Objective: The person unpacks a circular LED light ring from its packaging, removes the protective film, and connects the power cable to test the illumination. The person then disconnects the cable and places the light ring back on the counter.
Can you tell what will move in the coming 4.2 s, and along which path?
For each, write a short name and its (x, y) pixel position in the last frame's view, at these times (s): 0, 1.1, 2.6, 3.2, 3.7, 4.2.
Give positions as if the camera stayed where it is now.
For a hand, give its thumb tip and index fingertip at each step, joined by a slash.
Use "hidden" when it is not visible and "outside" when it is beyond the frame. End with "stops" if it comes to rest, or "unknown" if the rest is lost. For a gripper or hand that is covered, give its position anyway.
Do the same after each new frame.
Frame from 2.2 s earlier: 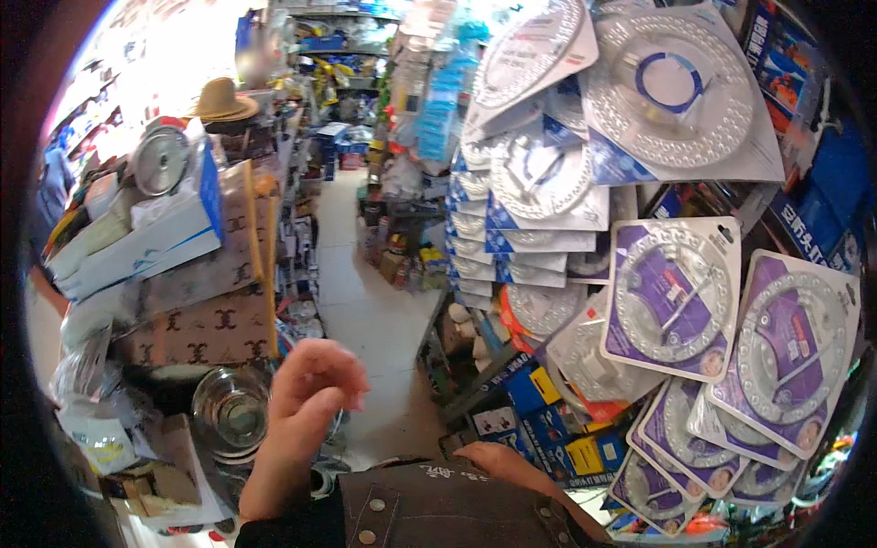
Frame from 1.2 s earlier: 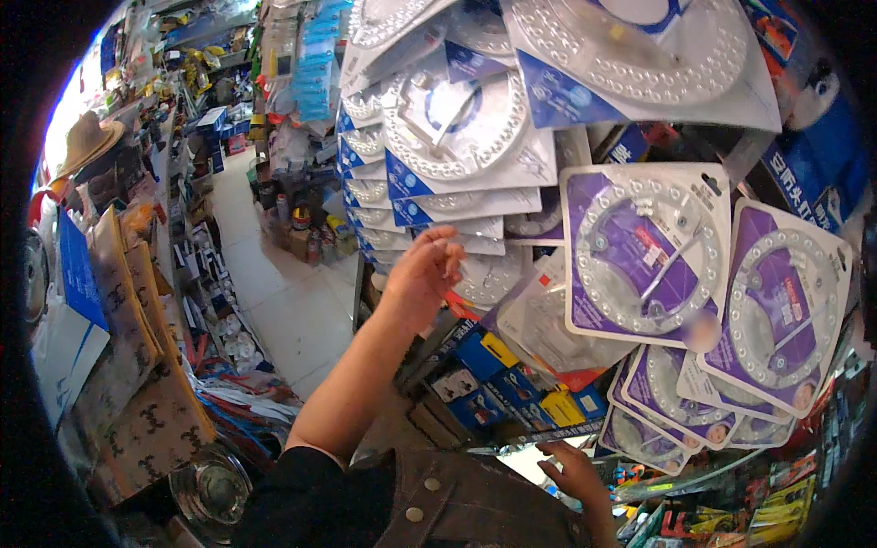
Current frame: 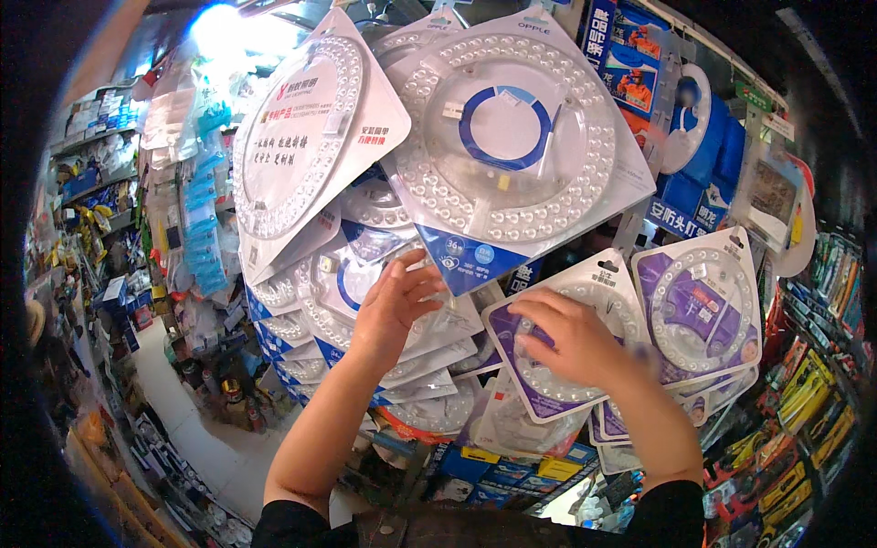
white circular LED light ring: (359, 288) (382, 295) hidden hidden hidden hidden
white printed OPPLE backing card: (359, 295) (395, 305) (253, 407) (145, 357) (123, 312) (86, 279)
clear plastic blister shell: (359, 288) (384, 295) hidden hidden hidden hidden
left hand: (394, 262)/(418, 253) (276, 205)/(319, 192) (199, 394)/(220, 394) (108, 370)/(112, 368) (88, 306)/(99, 302) (67, 268)/(67, 267)
right hand: (524, 342)/(517, 308) (387, 184)/(395, 160) (273, 455)/(268, 449) (172, 333)/(177, 332) (154, 300)/(151, 304) (110, 265)/(106, 270)

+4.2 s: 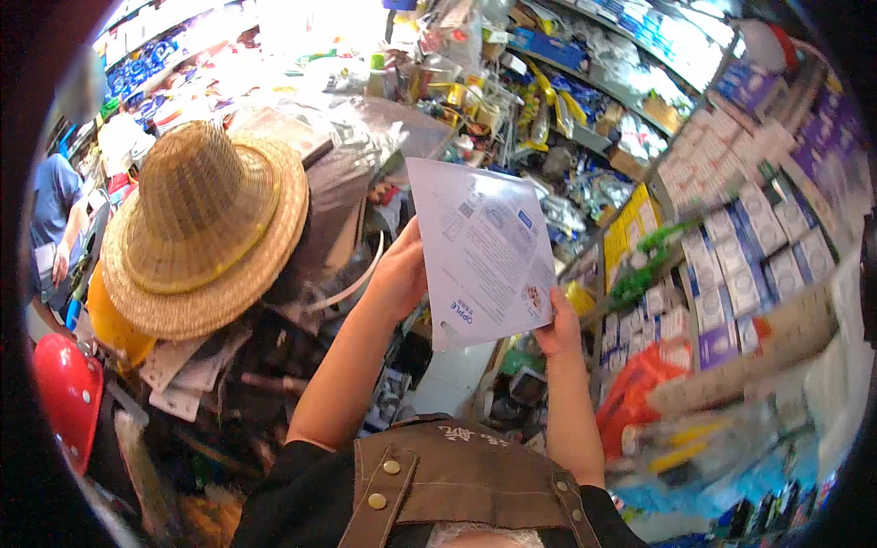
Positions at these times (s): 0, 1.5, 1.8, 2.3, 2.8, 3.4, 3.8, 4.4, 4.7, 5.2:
white circular LED light ring: hidden hidden (366, 92) (365, 107) (365, 133) (365, 131) (372, 121) (374, 105) (380, 98) (366, 87)
white printed OPPLE backing card: (482, 251) (369, 111) (371, 133) (416, 73) (274, 143) stops
clear plastic blister shell: hidden hidden (387, 69) (396, 81) (394, 98) (395, 89) stops
left hand: (434, 234)/(441, 211) (382, 115)/(377, 107) (416, 133)/(408, 125) (441, 74)/(430, 57) (304, 156)/(283, 146) (376, 127)/(359, 117) (365, 118)/(348, 112) (362, 82)/(356, 88) (357, 65)/(353, 67) (353, 54)/(348, 56)
right hand: (554, 288)/(539, 278) (426, 97)/(409, 101) (406, 107)/(391, 108) (395, 102)/(380, 100) (391, 108)/(380, 103) (377, 110)/(374, 109) (360, 87)/(359, 90) (361, 65)/(360, 68) (358, 56)/(357, 59) (382, 25)/(382, 12)

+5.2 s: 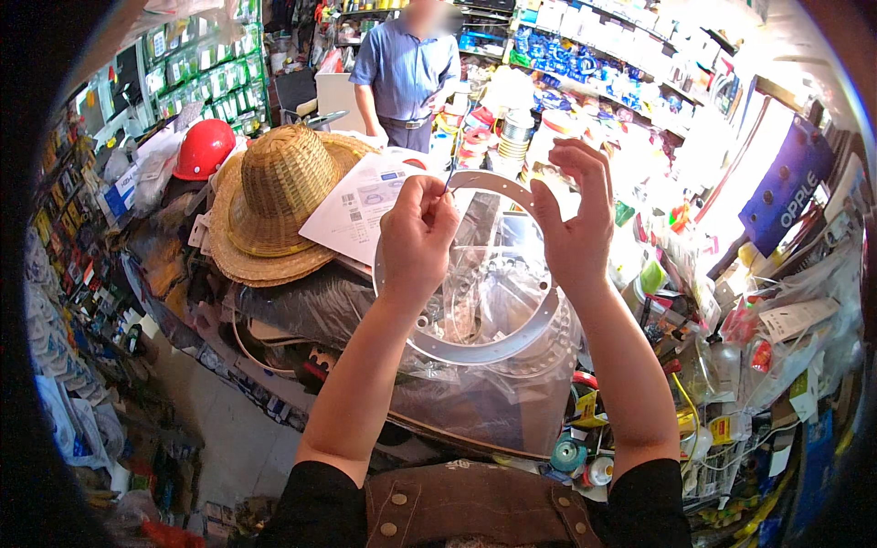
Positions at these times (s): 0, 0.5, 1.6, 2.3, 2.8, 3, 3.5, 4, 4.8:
white circular LED light ring: (469, 269) (478, 295) (467, 300) (442, 278) (453, 295) (438, 321) (365, 353) (409, 426) (519, 451)
yellow power cable: (685, 397) (685, 397) (685, 397) (685, 397) (685, 397) (685, 397) (685, 397) (685, 397) (616, 451)
left hand: (449, 199)/(445, 197) (458, 231)/(454, 227) (446, 230)/(444, 225) (428, 190)/(428, 174) (410, 162)/(417, 148) (379, 208)/(382, 200) (288, 252)/(290, 233) (427, 345)/(417, 306) (520, 426)/(516, 407)
right hand: (537, 184)/(556, 155) (637, 85)/(622, 67) (498, 210)/(503, 200) (566, 320)/(566, 294) (597, 347)/(497, 335) (588, 368)/(492, 366) (529, 392)/(477, 392) (648, 441)/(637, 440) (662, 359)/(661, 356)

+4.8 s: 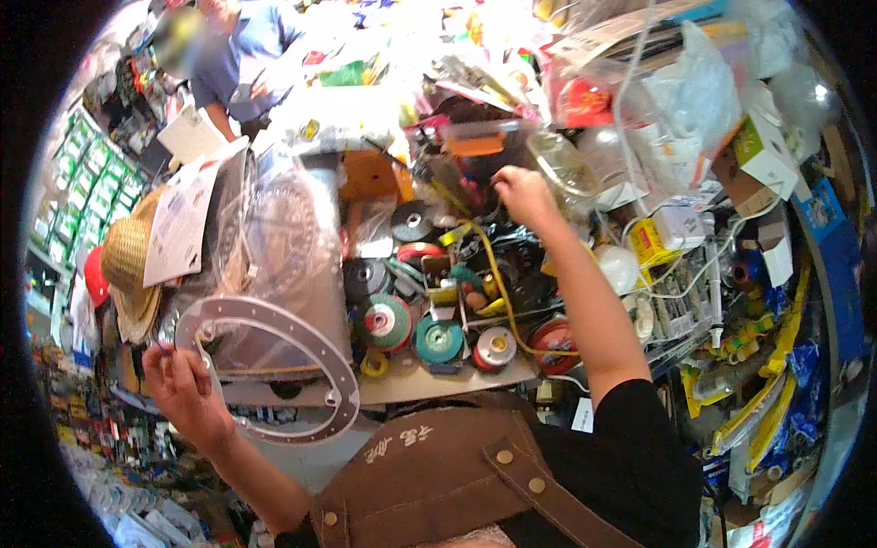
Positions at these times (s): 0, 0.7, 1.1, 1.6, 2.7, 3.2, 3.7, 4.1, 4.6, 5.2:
white circular LED light ring: (267, 370) (212, 250) (241, 231) (259, 281) (218, 241) (230, 258) stops
yellow power cable: (510, 315) (531, 306) (493, 299) (482, 289) (424, 354) (463, 385) (454, 382) (384, 361) (365, 343) (351, 324)
small white wire connector: hidden hidden hidden hidden hidden hidden hidden hidden (257, 278) (258, 240)
left hand: (175, 353)/(167, 340) (157, 213)/(156, 208) (189, 206)/(188, 201) (334, 386)/(339, 368) (252, 271)/(250, 245) (296, 343)/(303, 322) (420, 366)/(418, 364) (412, 376)/(410, 371) (263, 284)/(259, 271) (255, 245)/(253, 223)
right hand: (498, 183)/(498, 181) (527, 199)/(531, 197) (500, 224)/(486, 202) (411, 342)/(400, 324) (361, 309)/(354, 307) (409, 328)/(402, 325) (418, 315)/(407, 319) (302, 277)/(300, 268) (283, 269)/(280, 269) (279, 227)/(280, 228)

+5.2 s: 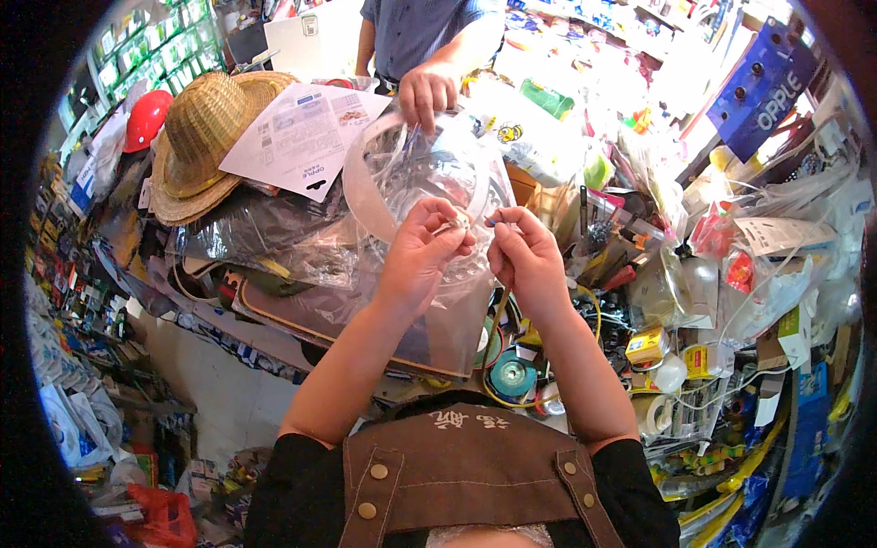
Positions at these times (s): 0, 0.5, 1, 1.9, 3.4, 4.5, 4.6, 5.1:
yellow power cable: (491, 342) (494, 323) (491, 315) (501, 311) (493, 324) (481, 273) (476, 275) (471, 276)
small white wire connector: (459, 222) (474, 209) (477, 225) hidden (412, 28) (453, 262) (446, 261) (451, 270)
left hand: (458, 227)/(457, 200) (463, 213)/(466, 198) (472, 220)/(477, 226) (478, 241)/(474, 237) (384, 25)/(415, 19) (451, 273)/(465, 260) (445, 270)/(460, 263) (454, 281)/(462, 270)
right hand: (498, 227)/(492, 226) (502, 226)/(504, 227) (498, 229)/(500, 233) (483, 251)/(488, 263) (506, 268)/(500, 280) (482, 272)/(483, 269) (479, 277)/(480, 276) (472, 277)/(473, 278)

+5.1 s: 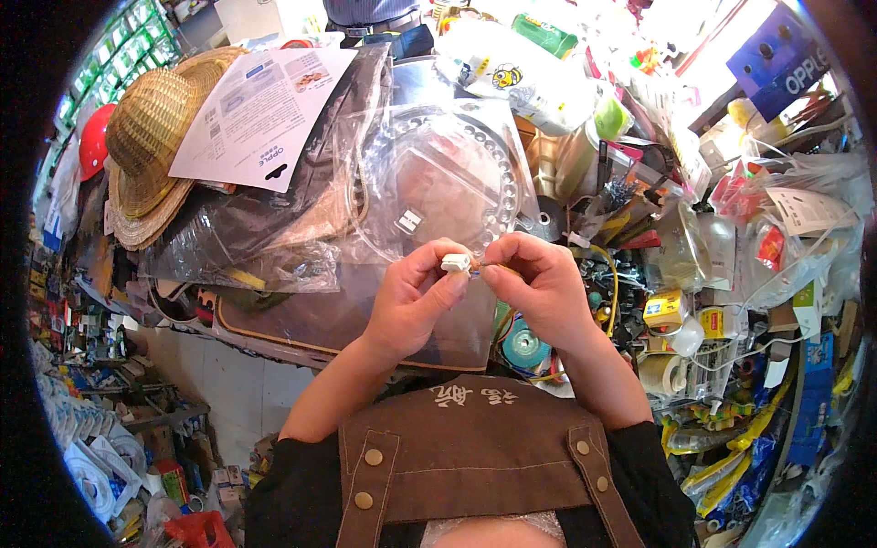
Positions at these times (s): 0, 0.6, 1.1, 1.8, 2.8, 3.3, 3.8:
yellow power cable: (482, 270) (496, 323) (494, 314) (499, 295) (492, 263) (494, 267) (503, 287)
small white wire connector: (456, 263) (460, 257) (459, 252) hidden (462, 174) (458, 181) (453, 196)
left hand: (462, 279)/(469, 261) (467, 274)/(471, 259) (454, 257)/(466, 245) (450, 212)/(453, 198) (449, 173)/(459, 168) (450, 183)/(458, 176) (450, 198)/(457, 193)
right hand: (485, 272)/(485, 271) (481, 266)/(484, 264) (486, 253)/(482, 253) (474, 205)/(471, 212) (477, 169)/(482, 173) (470, 178)/(475, 181) (460, 193)/(467, 192)

